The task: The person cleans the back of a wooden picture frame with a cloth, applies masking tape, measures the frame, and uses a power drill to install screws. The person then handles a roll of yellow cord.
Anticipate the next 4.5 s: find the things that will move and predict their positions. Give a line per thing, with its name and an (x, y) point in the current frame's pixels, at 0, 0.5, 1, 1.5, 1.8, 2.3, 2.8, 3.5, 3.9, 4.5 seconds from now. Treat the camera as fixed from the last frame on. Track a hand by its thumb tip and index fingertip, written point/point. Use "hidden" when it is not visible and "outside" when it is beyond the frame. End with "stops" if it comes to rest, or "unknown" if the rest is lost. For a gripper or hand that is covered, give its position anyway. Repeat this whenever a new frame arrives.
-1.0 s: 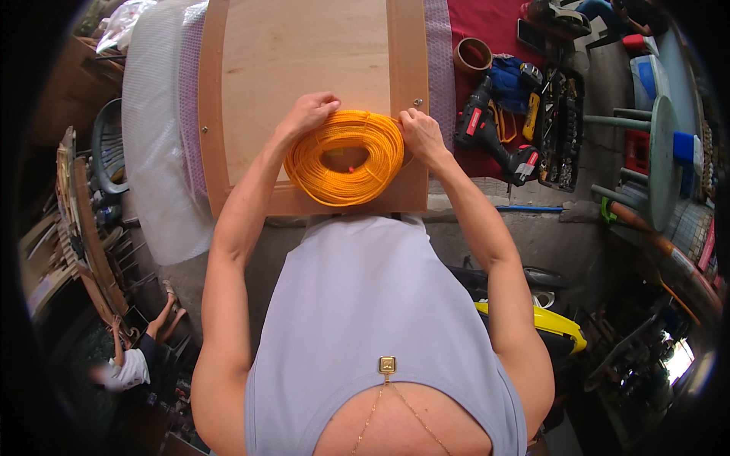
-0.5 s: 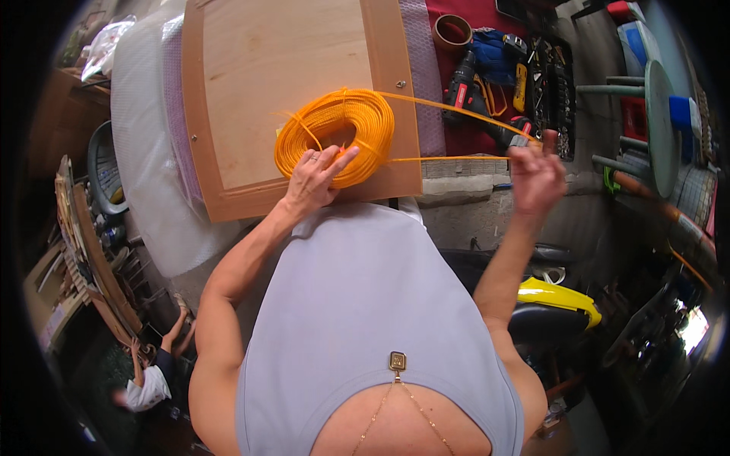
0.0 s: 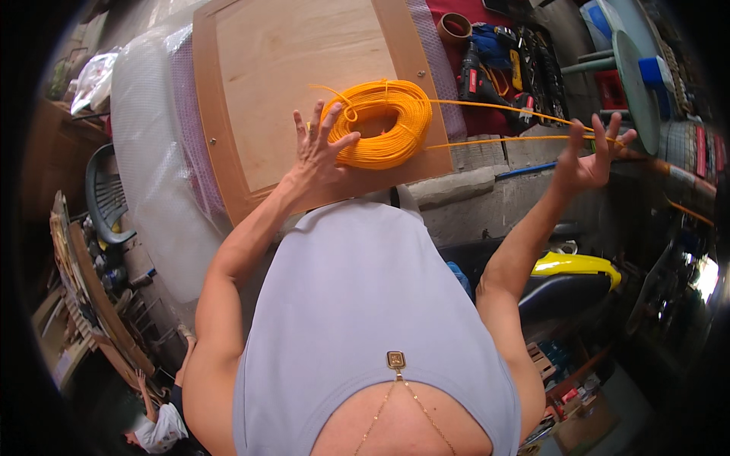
roll of yellow cord: (375, 124) (375, 120) (348, 121) (354, 121) (350, 121) (353, 119) (354, 115) (357, 101) (331, 91) (298, 102)
left hand: (345, 165)/(364, 132) (340, 151)/(350, 130) (339, 136)/(334, 98) (329, 97)/(321, 98) (343, 94)/(336, 92) (342, 122)/(336, 101) (364, 159)/(360, 125) (393, 106)/(369, 96) (323, 56)/(322, 68) (288, 62)/(279, 82)
right hand: (577, 125)/(598, 118) (635, 215)/(635, 194) (446, 119)/(450, 105) (414, 97)/(417, 99) (403, 108)/(407, 112) (523, 122)/(525, 126) (409, 157)/(408, 157) (400, 128)/(414, 115) (599, 165)/(575, 154) (629, 178)/(628, 169)

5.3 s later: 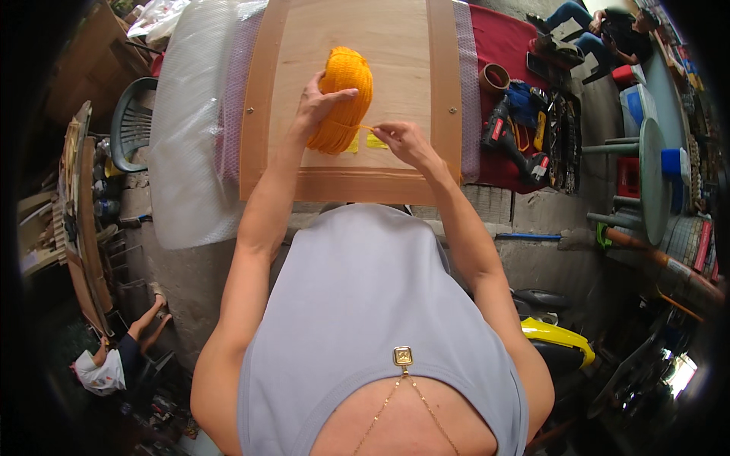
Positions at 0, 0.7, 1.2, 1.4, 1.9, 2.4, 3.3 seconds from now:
roll of yellow cord: (340, 100) (368, 112) (374, 117) (371, 113) (362, 114) (363, 116) (341, 76)
left hand: (354, 92)/(330, 73) (388, 141)/(386, 101) (299, 122)/(305, 128) (255, 102)/(266, 104) (93, 201)/(90, 190) (289, 129)/(293, 117) (337, 118)/(323, 81)
right hand: (377, 134)/(380, 133) (374, 162)/(374, 156) (377, 162)/(380, 158) (331, 161)/(334, 148) (307, 176)/(321, 177) (379, 208)/(388, 195) (549, 212)/(544, 225)

